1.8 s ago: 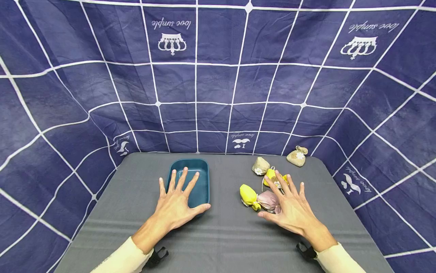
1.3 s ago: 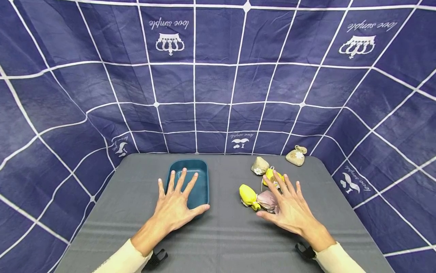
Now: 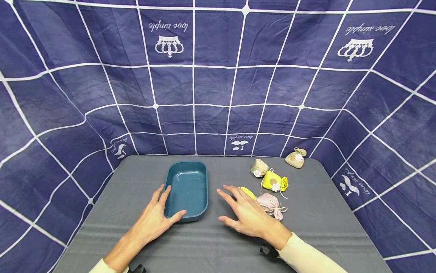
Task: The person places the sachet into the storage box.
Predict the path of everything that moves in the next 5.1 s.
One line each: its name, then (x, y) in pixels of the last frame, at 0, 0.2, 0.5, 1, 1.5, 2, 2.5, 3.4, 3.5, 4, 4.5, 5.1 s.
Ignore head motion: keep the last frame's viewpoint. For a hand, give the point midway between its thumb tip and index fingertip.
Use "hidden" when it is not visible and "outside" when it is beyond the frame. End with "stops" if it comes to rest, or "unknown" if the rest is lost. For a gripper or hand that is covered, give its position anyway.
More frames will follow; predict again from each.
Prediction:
teal storage box: (187, 190) (187, 190) (192, 190) (202, 191) (213, 191) stops
pink sachet: (269, 203) (269, 203) (269, 203) (269, 203) (269, 203) (269, 203) (269, 203) (268, 204) (268, 204) (272, 201) (273, 199) (271, 190)
left hand: (173, 200) (173, 201) (176, 201) (186, 202) (198, 203) stops
right hand: (215, 207) (209, 210) (208, 213) (218, 213) (229, 212) (233, 211) (247, 204) (263, 207) (264, 208) (268, 207) (268, 203) (267, 191)

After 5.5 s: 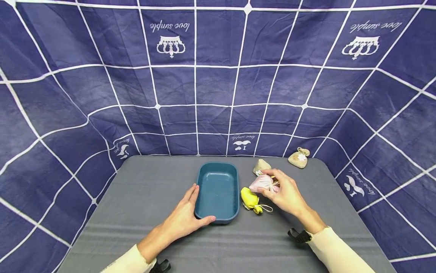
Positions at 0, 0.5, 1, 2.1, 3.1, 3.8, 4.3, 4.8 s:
pink sachet: (263, 184) (246, 175) (230, 172) (209, 176) stops
right hand: (260, 184) (242, 175) (225, 171) (206, 172) (218, 172) (235, 184) (246, 204) (247, 208)

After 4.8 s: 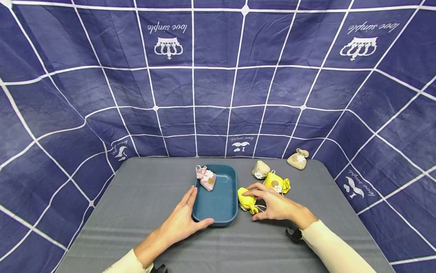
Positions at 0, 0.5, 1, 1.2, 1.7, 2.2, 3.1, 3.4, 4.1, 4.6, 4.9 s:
yellow sachet: (247, 200) (245, 194) (247, 191) (248, 189) (249, 188) (249, 187) (238, 173) (231, 170) (223, 171) (221, 178) (221, 178)
right hand: (245, 210) (244, 199) (248, 194) (249, 190) (245, 190) (246, 186) (237, 172) (228, 169) (220, 168) stops

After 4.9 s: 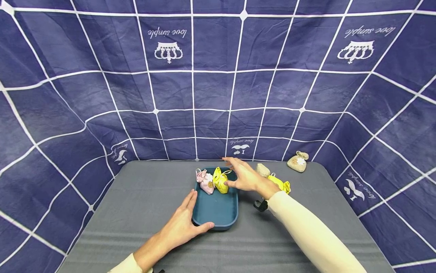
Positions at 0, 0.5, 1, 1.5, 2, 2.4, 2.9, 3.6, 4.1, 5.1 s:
beige sachet: (297, 162) (297, 162) (297, 162) (297, 162) (297, 162) (296, 162) (294, 166) (296, 168) (294, 163) (270, 163)
right hand: (221, 172) (235, 173) (255, 171) (276, 162) (292, 160) (295, 162) (293, 169) (296, 165) (292, 161) (266, 161)

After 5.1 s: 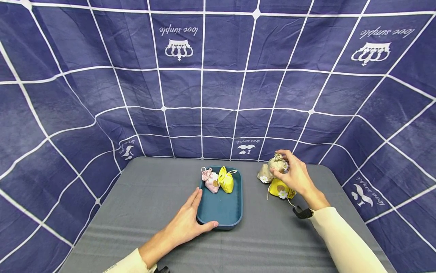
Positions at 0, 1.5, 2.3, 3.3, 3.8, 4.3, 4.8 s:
beige sachet: (278, 165) (228, 180) (212, 188) (211, 197) stops
right hand: (273, 162) (220, 178) (203, 186) (221, 182) (247, 181) (271, 185) (279, 191)

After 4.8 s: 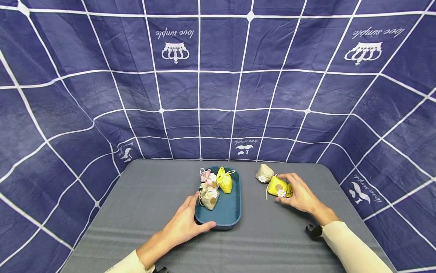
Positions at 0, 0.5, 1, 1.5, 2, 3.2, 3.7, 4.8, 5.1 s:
yellow sachet: (279, 188) (278, 188) (279, 189) (280, 188) (275, 190) (268, 189) (265, 187) (253, 187) (245, 186)
right hand: (277, 190) (277, 191) (278, 191) (278, 190) (273, 191) (269, 190) (266, 186) (255, 185) (247, 186)

